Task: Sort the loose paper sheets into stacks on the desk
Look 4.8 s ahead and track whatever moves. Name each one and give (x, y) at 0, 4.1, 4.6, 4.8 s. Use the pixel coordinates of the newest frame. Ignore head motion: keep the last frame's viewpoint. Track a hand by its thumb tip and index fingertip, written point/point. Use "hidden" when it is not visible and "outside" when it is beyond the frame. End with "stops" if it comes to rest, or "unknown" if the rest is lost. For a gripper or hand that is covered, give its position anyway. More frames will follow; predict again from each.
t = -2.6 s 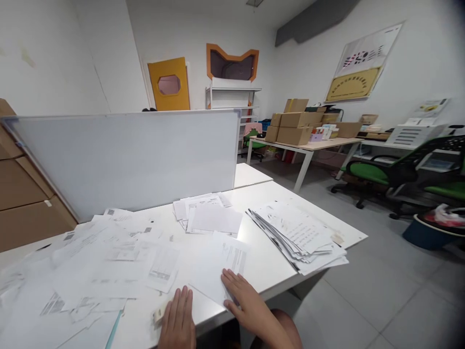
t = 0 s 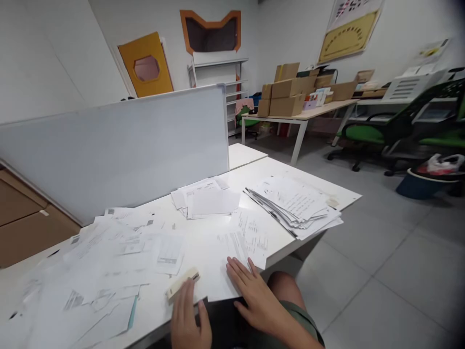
white sheet with faint table print: (222, 260) (290, 193) stops
printed form with black dots: (251, 235) (225, 264) (225, 269) (225, 271)
right hand: (245, 297)/(224, 264) (243, 299)/(234, 279) unknown

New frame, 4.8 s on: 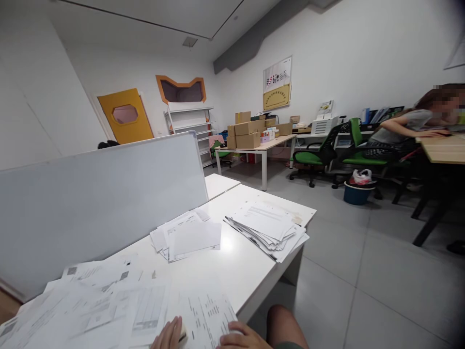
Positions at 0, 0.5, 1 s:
printed form with black dots: (217, 325) (218, 332) (218, 340)

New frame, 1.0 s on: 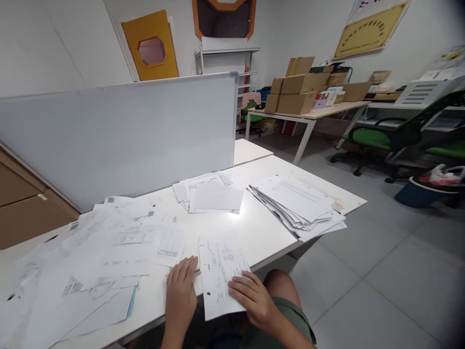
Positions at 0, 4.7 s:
cream stapler: (192, 269) (181, 275)
printed form with black dots: (225, 277) (297, 197)
right hand: (242, 302)/(228, 291) (222, 206)/(223, 203)

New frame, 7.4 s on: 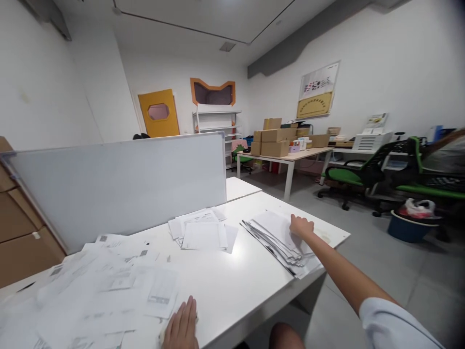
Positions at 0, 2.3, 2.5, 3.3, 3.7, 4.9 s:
cream stapler: (166, 334) hidden (194, 320) (177, 335) (179, 340) (171, 343)
white sheet with faint rectangular outline: (202, 236) (208, 241) (208, 243) (210, 245) (236, 273) (223, 322)
right hand: (287, 223)/(289, 219) (214, 256)/(216, 252) (211, 261)/(218, 240) (221, 256)/(218, 246) (255, 289)/(241, 282) (235, 285)/(215, 274)

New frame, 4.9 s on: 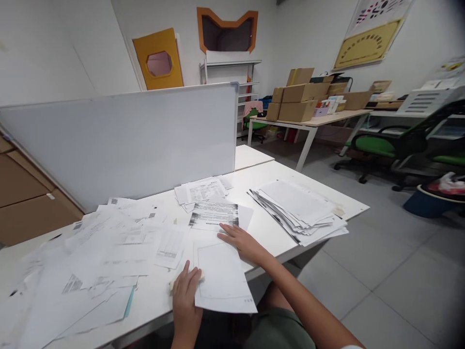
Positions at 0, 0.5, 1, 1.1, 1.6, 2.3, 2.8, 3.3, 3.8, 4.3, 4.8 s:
cream stapler: (177, 286) hidden hidden hidden hidden hidden (188, 282) (188, 282) (188, 282) (188, 282) (191, 276)
white sheet with faint rectangular outline: (222, 276) (227, 266) (339, 213) (331, 208) (294, 198) (294, 202) stops
printed sheet with black streaked edges: (214, 215) (214, 215) (214, 215) (214, 215) (214, 215) (214, 215) (209, 215) (213, 217) (223, 216) (238, 267) (228, 273)
right hand: (235, 245)/(217, 236) (245, 238)/(234, 224) (334, 214)/(327, 204) (320, 213)/(312, 205) (291, 212)/(278, 209) (283, 212)/(284, 202) (225, 224)/(224, 211) (232, 225)/(229, 215) (239, 228)/(238, 223) (261, 291)/(244, 270) (250, 307)/(223, 282)

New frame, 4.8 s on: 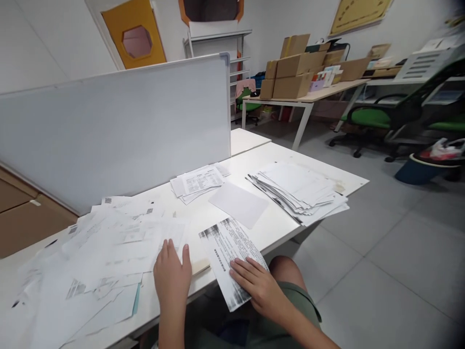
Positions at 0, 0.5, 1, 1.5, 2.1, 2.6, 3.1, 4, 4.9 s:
cream stapler: (196, 269) (198, 250) (202, 258) (204, 265) (189, 279) (189, 279) (192, 273) (200, 266) (198, 261)
printed sheet with black streaked edges: (232, 262) (228, 267) (230, 265) (286, 180) stops
white sheet with faint gray boxes: (127, 247) (127, 247) (127, 247) (127, 247) (125, 251) (239, 279) (243, 267) (233, 273) (251, 221)
white sheet with printed grid form: (169, 236) (169, 236) (169, 236) (169, 236) (158, 243) (255, 263) (236, 222) hidden (227, 272)
left hand: (185, 246)/(171, 240) (201, 241)/(198, 232) (200, 242)/(198, 231) (199, 240)/(195, 230) (137, 263)/(132, 251) (214, 295)/(226, 279) (210, 291)/(223, 278) (202, 285)/(202, 266) (202, 286)/(199, 264)
right hand: (257, 290)/(229, 271) (249, 300)/(224, 280) (251, 287)/(229, 272) (310, 198)/(290, 187) (302, 203)/(287, 190) (254, 245)/(234, 252) (251, 255)/(245, 251) (244, 253)/(241, 256) (259, 207)/(256, 194)

